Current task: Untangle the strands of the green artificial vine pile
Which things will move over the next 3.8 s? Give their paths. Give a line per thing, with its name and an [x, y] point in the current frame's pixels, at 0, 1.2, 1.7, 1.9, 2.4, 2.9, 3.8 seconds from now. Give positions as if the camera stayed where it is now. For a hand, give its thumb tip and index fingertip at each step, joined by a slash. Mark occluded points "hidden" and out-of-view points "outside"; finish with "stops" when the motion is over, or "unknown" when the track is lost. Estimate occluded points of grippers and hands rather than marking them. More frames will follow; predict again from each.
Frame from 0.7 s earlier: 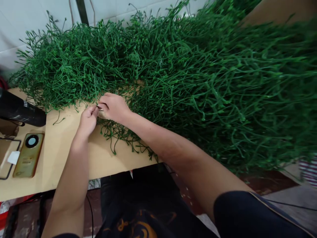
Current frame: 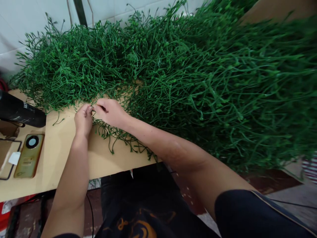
green artificial vine sprig: [102, 126] [99, 125] [97, 123] [99, 122] [89, 115] [94, 116] [98, 121]
left hand: [91, 108]/[94, 111] [102, 107]/[98, 110] [73, 99]/[75, 106] [76, 98]/[79, 105] [75, 99]/[84, 104] [80, 97]/[92, 101] [95, 105]/[96, 110]
right hand: [95, 106]/[103, 112] [100, 112]/[99, 114] [118, 115]/[119, 119] [150, 91]/[154, 90] [86, 118]/[90, 108] [97, 108]/[95, 111] [88, 107]/[99, 111]

